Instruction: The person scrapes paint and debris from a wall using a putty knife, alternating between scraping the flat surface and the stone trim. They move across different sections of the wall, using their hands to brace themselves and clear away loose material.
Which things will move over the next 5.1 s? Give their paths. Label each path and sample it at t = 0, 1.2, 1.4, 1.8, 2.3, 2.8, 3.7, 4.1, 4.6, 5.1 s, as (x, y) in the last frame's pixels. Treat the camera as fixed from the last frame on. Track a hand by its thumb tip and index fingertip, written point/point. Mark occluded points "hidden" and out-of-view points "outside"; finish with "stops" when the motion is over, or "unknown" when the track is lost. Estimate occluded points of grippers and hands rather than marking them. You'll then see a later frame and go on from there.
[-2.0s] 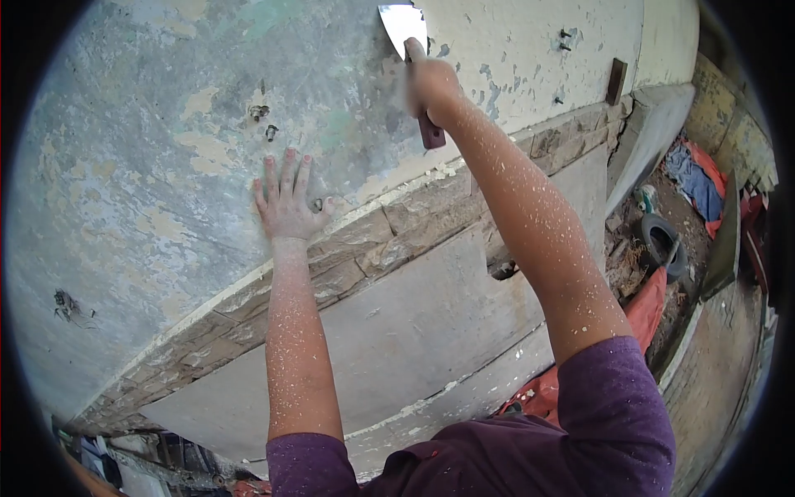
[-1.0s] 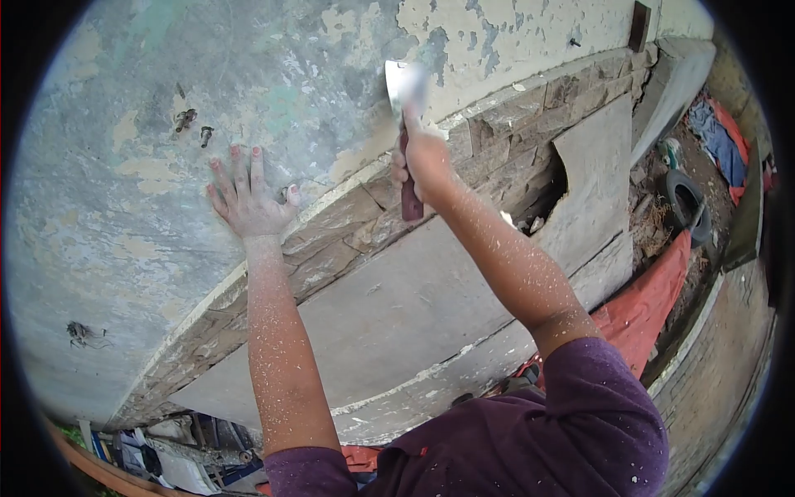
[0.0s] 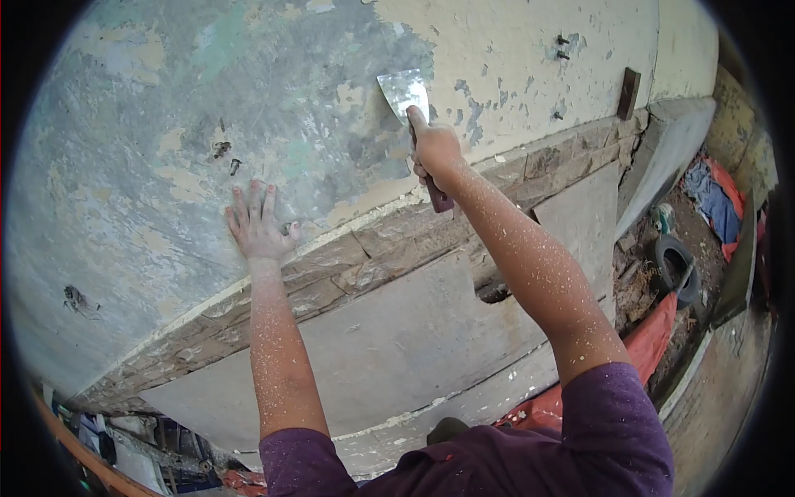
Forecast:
putty knife with dark red handle: (417, 134) (395, 87) outside (417, 56) outside (422, 53) (445, 120) (439, 139) (448, 199) (462, 99)
right hand: (401, 94)/(412, 127) (388, 55)/(391, 92) outside (402, 30)/(413, 65) outside (407, 26)/(423, 62) (440, 92)/(440, 127) (449, 108)/(435, 136) (441, 177)/(446, 205) (447, 67)/(447, 98)

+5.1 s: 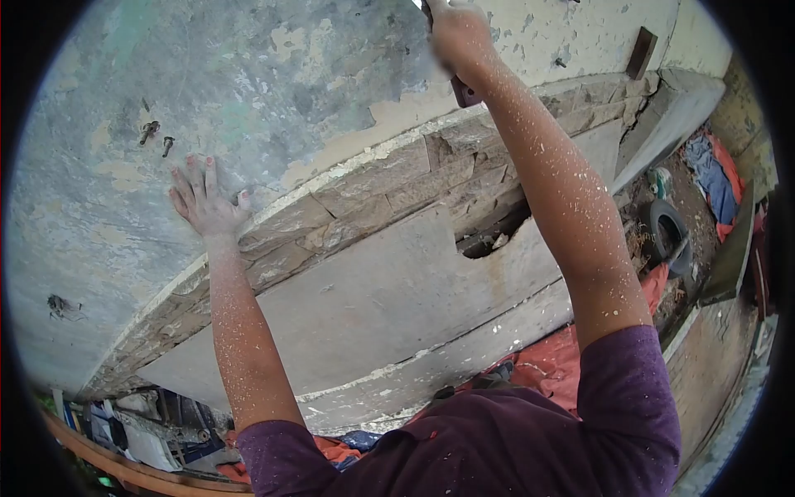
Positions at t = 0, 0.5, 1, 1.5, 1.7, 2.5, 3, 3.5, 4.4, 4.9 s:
putty knife with dark red handle: (440, 35) (502, 74) (457, 75) (400, 108) (355, 120) (367, 179) (345, 355) (429, 296) (409, 152) (472, 20)
right hand: outside/(421, 33) (471, 80)/(498, 78) (430, 83)/(460, 69) (390, 111)/(403, 108) (352, 126)/(367, 124) (330, 213)/(362, 194) (331, 469)/(319, 349) (418, 430)/(389, 302) (416, 138)/(404, 152) (479, 7)/(465, 18)

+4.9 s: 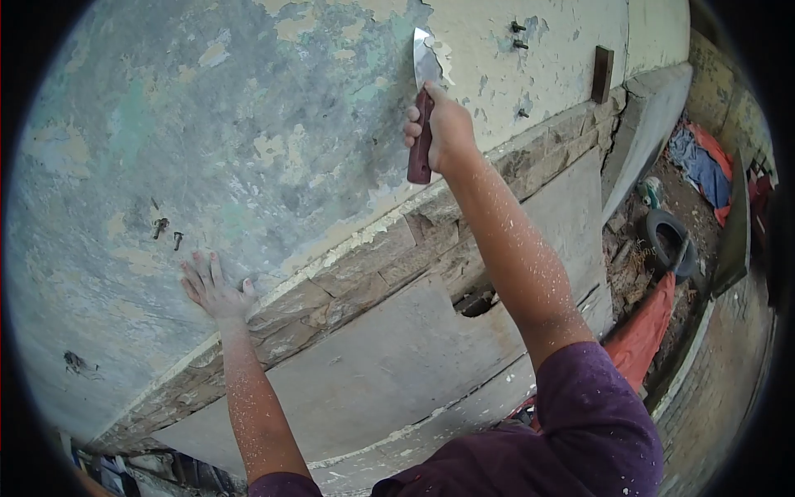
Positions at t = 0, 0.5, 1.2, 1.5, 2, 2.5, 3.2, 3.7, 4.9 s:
putty knife with dark red handle: (425, 102) (461, 40) (372, 3) (347, 49) (310, 39) (325, 103) outside (228, 7) (271, 61)
right hand: (429, 88)/(418, 102) (455, 33)/(449, 47) outside/(373, 13) (338, 33)/(341, 54) (301, 28)/(311, 53) (312, 80)/(319, 104) outside (222, 2)/(230, 24) (267, 48)/(268, 67)

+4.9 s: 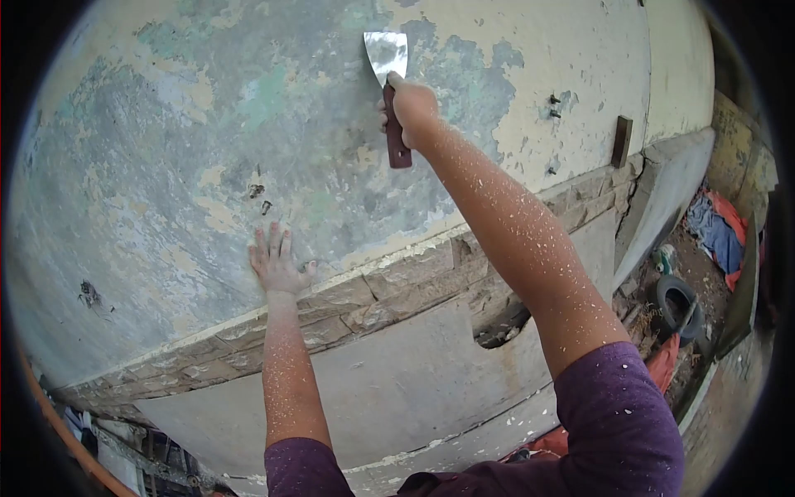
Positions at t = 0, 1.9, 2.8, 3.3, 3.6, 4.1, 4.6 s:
putty knife with dark red handle: (391, 94) (347, 265) (312, 289) (350, 275) (332, 285) (297, 291) (341, 266)
left hand: (309, 264)/(288, 229) (348, 270)/(326, 275) (317, 295)/(300, 299) (354, 277)/(334, 287) (339, 292)/(318, 303) (302, 293)/(281, 302) (346, 268)/(322, 278)
right hand: (392, 84)/(387, 98) (443, 80)/(447, 41) (443, 78)/(448, 36) (401, 161)/(404, 118) (407, 170)/(406, 130) (409, 175)/(409, 134) (422, 169)/(417, 129)

